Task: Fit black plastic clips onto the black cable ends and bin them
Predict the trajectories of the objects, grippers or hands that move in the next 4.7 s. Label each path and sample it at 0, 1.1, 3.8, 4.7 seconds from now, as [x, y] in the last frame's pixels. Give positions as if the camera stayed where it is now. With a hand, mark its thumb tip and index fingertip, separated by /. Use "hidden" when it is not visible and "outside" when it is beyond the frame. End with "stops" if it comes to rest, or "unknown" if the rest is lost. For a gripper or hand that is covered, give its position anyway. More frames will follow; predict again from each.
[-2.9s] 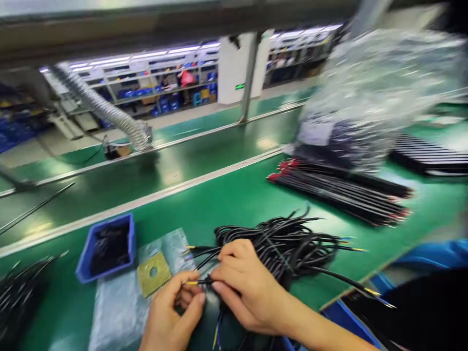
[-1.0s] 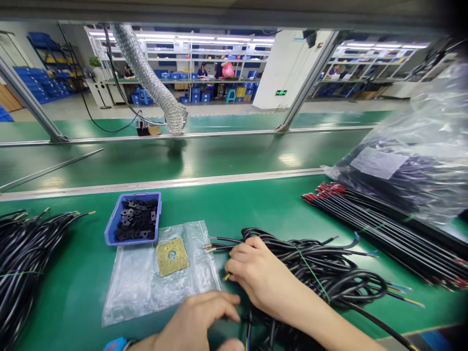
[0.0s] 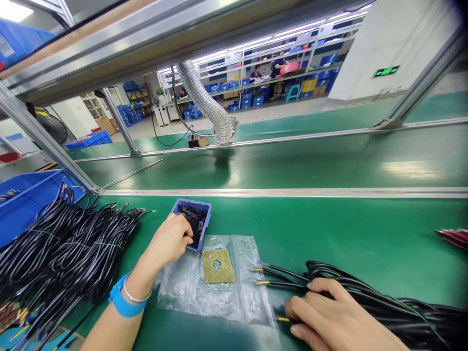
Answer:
black cable with stripped wires: [291, 320] [293, 308] [283, 304] [288, 311]
small black plastic clip: hidden [235, 264] [288, 306] [294, 315]
left hand: [189, 237]/[192, 240] [233, 268]/[243, 251] unknown
right hand: [297, 315]/[297, 329] [301, 302]/[304, 325] [293, 305]/[299, 319] [304, 320]/[310, 335]

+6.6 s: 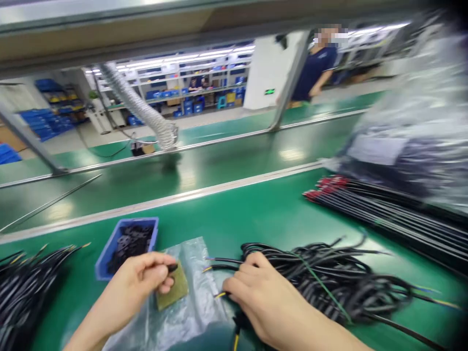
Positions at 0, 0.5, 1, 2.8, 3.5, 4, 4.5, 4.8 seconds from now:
black cable with stripped wires: [228, 292] [230, 290] [236, 286] hidden hidden [231, 285] [241, 307] hidden
small black plastic clip: [172, 267] [192, 276] [215, 287] hidden hidden [236, 284] [242, 303] hidden
left hand: [173, 263]/[177, 263] [185, 280]/[186, 294] [214, 280]/[209, 295] unknown
right hand: [241, 288]/[236, 301] [239, 293]/[242, 301] [236, 289]/[229, 290] [234, 287]/[247, 288] [232, 281]/[243, 281] [245, 280]/[245, 293] [250, 283]/[245, 294] [239, 276]/[226, 264]

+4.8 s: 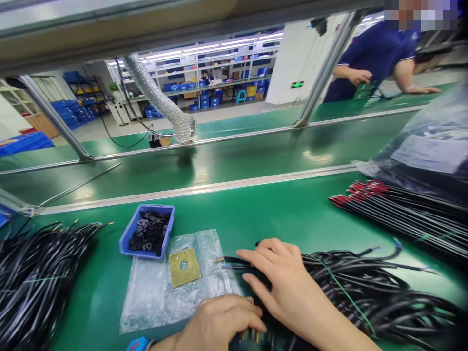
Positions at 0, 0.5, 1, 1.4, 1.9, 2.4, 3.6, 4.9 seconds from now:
small black plastic clip: hidden hidden hidden hidden [148, 212] [195, 263] [235, 278] [248, 271]
left hand: outside/[271, 339] [151, 222]/[154, 217] [154, 221]/[160, 218] [152, 216]/[156, 212] [148, 208]/[149, 209] [191, 265]/[190, 271] [241, 287]/[227, 273] [256, 280]/[253, 271]
right hand: [251, 269]/[238, 257] [251, 277]/[252, 278] [252, 277]/[252, 279] [252, 278]/[253, 280] [254, 274]/[254, 281] [254, 276]/[252, 280] [255, 274]/[249, 278] [259, 271]/[256, 281]

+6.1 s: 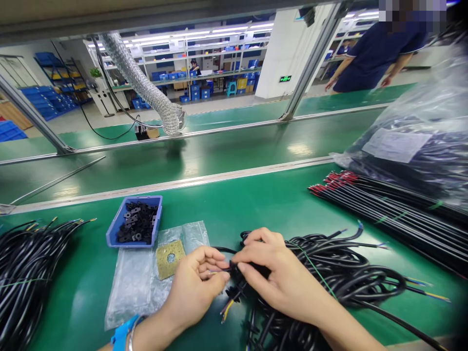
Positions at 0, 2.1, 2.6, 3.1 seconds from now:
right hand: [246, 257]/[237, 264] [227, 265]/[227, 257] [225, 264]/[227, 257] [230, 260]/[227, 260]

